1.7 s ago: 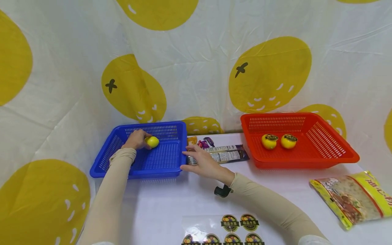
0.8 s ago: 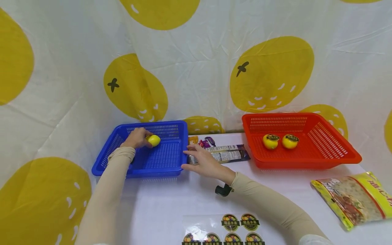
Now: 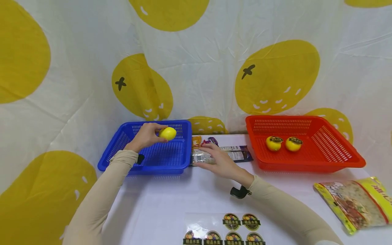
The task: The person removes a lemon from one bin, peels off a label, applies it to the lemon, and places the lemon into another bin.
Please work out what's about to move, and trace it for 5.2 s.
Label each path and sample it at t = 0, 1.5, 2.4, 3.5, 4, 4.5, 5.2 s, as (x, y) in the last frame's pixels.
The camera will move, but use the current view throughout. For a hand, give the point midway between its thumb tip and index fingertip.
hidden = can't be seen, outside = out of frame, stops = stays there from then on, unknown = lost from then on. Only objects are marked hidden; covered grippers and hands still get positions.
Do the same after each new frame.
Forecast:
yellow lemon: (168, 134) (225, 168) (226, 176) (226, 178) (225, 179) (223, 195) (223, 195)
left hand: (172, 135) (229, 166) (230, 175) (225, 176) (222, 175) (218, 193) (233, 225)
right hand: (202, 157) (231, 161) (229, 173) (230, 177) (232, 176) (245, 195) (244, 227)

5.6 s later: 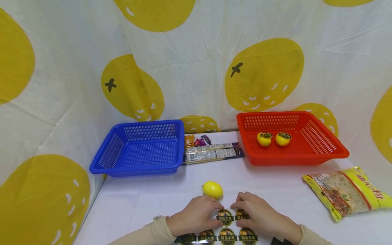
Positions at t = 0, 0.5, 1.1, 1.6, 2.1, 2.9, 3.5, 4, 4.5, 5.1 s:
round black and gold sticker: (225, 218) (225, 218) (225, 218) (225, 219) (225, 217) (221, 215) (220, 215) (220, 214) stops
left hand: (227, 219) (227, 216) (227, 216) (228, 217) (228, 216) (224, 213) (222, 212) stops
right hand: (237, 220) (237, 220) (236, 220) (236, 220) (236, 220) (229, 190) (219, 190) stops

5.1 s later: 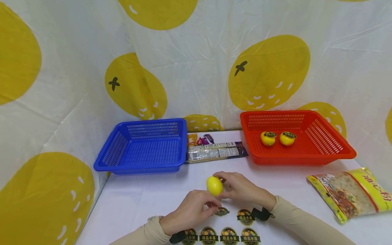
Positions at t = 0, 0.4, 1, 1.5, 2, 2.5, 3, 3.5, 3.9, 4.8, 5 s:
round black and gold sticker: (221, 211) (219, 194) (216, 184) stops
left hand: (224, 210) (221, 194) (217, 181) (219, 180) (220, 181) (220, 181) (219, 181) (218, 183) (217, 186) stops

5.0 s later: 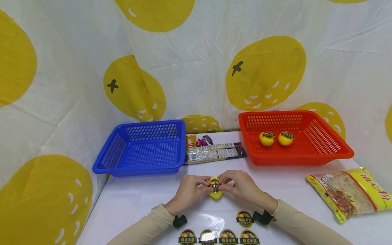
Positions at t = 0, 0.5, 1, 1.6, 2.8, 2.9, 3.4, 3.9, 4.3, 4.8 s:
yellow lemon: (216, 189) (216, 189) (215, 188) (215, 189) (215, 188) (215, 188) (215, 187) (215, 188) (225, 182) (259, 169)
round black and gold sticker: (215, 186) (215, 185) (215, 185) (215, 185) (214, 185) (215, 185) (216, 185) (216, 186) (226, 180) (261, 168)
left hand: (217, 189) (218, 186) (218, 186) (219, 187) (215, 187) (215, 187) (215, 186) (212, 179) (217, 176) (233, 168)
right hand: (223, 188) (219, 187) (218, 187) (218, 188) (222, 189) (222, 189) (216, 188) (216, 190) (226, 185) (261, 171)

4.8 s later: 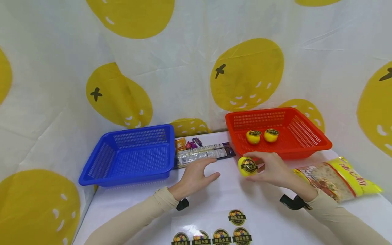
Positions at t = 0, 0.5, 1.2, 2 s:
yellow lemon: (247, 167) (278, 146) (291, 126) (284, 121)
round black and gold sticker: (249, 165) (280, 143) (292, 124) (285, 118)
left hand: (222, 167) (237, 158) (245, 150) (245, 149)
right hand: (249, 169) (281, 146) (293, 127) (286, 122)

